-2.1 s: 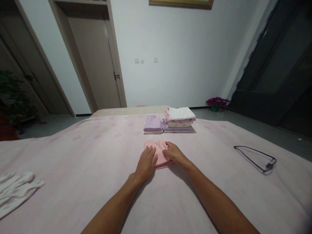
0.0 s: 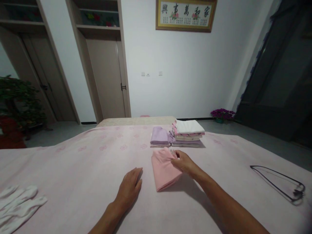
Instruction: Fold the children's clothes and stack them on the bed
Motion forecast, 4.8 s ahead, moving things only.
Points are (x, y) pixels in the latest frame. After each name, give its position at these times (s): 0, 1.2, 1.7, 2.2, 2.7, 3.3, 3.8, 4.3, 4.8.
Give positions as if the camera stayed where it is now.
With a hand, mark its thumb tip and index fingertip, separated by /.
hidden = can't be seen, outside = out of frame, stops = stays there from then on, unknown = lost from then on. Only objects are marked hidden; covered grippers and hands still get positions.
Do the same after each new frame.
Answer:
pink folded garment: (166, 168) (159, 133) stops
left hand: (139, 180)/(142, 170) (139, 179)/(143, 170) (140, 179)/(144, 171) (140, 179)/(144, 171) (139, 179)/(144, 171) (140, 179)/(144, 171) (140, 179)/(144, 171) (140, 179)/(144, 172) (121, 173)/(125, 165)
right hand: (173, 162)/(170, 158) (165, 130)/(166, 128) (154, 139)/(155, 133) (153, 143)/(155, 133) (158, 142)/(154, 133) (158, 142)/(154, 136) (158, 138)/(159, 134) (170, 158)/(172, 148) (172, 172)/(172, 163)

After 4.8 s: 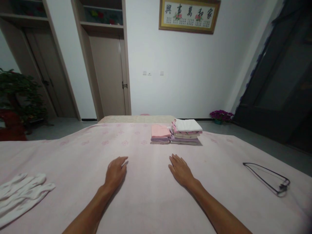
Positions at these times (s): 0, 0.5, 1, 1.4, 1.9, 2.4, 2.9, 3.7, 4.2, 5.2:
white patterned children's pants: (22, 195) (45, 186) (67, 177) (86, 170) (124, 180) (121, 176) (122, 175) (157, 165) (159, 162) (164, 170)
right hand: (171, 166)/(170, 158) (171, 165)/(170, 158) (171, 165)/(170, 158) (171, 165)/(170, 158) (171, 166)/(170, 159) (158, 170)/(156, 166) (142, 167)/(138, 163) (189, 160)/(188, 153) (198, 159)/(194, 151) (201, 168)/(197, 158)

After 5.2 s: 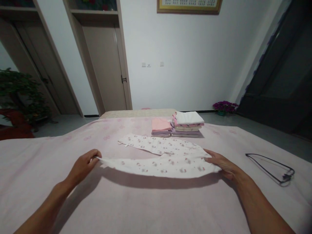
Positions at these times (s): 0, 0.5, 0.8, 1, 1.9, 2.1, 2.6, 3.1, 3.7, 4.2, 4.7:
white patterned children's pants: (165, 162) (164, 169) (164, 168) (164, 170) (164, 169) (164, 169) (162, 169) (159, 169) (157, 170) (156, 170) (154, 180)
left hand: (99, 159)/(99, 161) (102, 171)/(99, 177) (119, 143)/(117, 143) unknown
right hand: (202, 160)/(198, 150) (205, 159)/(202, 157) unknown

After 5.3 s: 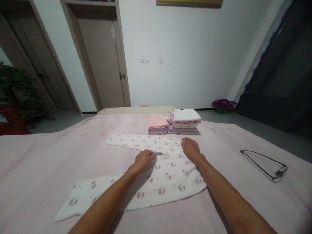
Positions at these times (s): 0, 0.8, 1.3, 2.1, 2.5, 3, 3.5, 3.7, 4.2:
white patterned children's pants: (157, 172) (160, 174) (156, 173) (156, 171) (155, 172) (155, 173) (148, 174) (148, 175) (151, 175)
left hand: (156, 155)/(153, 161) (159, 161)/(158, 163) (144, 144)/(142, 147) (128, 141)/(129, 137) (115, 139)/(114, 135) (148, 183)/(152, 168) (111, 194)/(118, 175) (93, 195)/(101, 175) (117, 188)/(123, 173)
right hand: (183, 142)/(182, 140) (191, 139)/(188, 138) (174, 148)/(175, 142) (176, 148)/(180, 141) (175, 147)/(180, 141) (176, 147)/(179, 141) (177, 151)/(181, 144) (184, 150)/(187, 143) (188, 159)/(182, 152)

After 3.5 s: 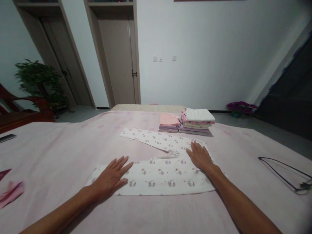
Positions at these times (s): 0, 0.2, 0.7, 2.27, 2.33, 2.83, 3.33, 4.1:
left hand: (127, 180)/(133, 164) (112, 178)/(118, 163) (132, 175)/(137, 164) (122, 149)/(124, 152) (124, 143)/(124, 147) (127, 131)/(127, 133) (125, 133)/(124, 127) (113, 134)/(111, 134)
right hand: (188, 150)/(192, 144) (196, 150)/(199, 144) (200, 158)/(194, 151) (196, 143)/(194, 143) (196, 143)/(195, 143) (197, 144)/(194, 143) (203, 144)/(205, 138) (209, 140)/(207, 139)

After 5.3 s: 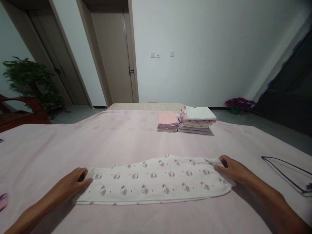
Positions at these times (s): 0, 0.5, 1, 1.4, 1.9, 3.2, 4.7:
white patterned children's pants: (156, 181) (156, 152) stops
left hand: (93, 179)/(84, 181) (107, 148)/(103, 149) (101, 148)/(100, 152) (103, 161)/(104, 156) (102, 159)/(103, 159) (96, 159)/(100, 160) (150, 172)/(155, 167)
right hand: (215, 167)/(219, 166) (208, 145)/(208, 145) (209, 149)/(210, 144) (191, 161)/(190, 163) (189, 164)/(188, 167) (194, 166)/(190, 167) (177, 171)/(169, 166)

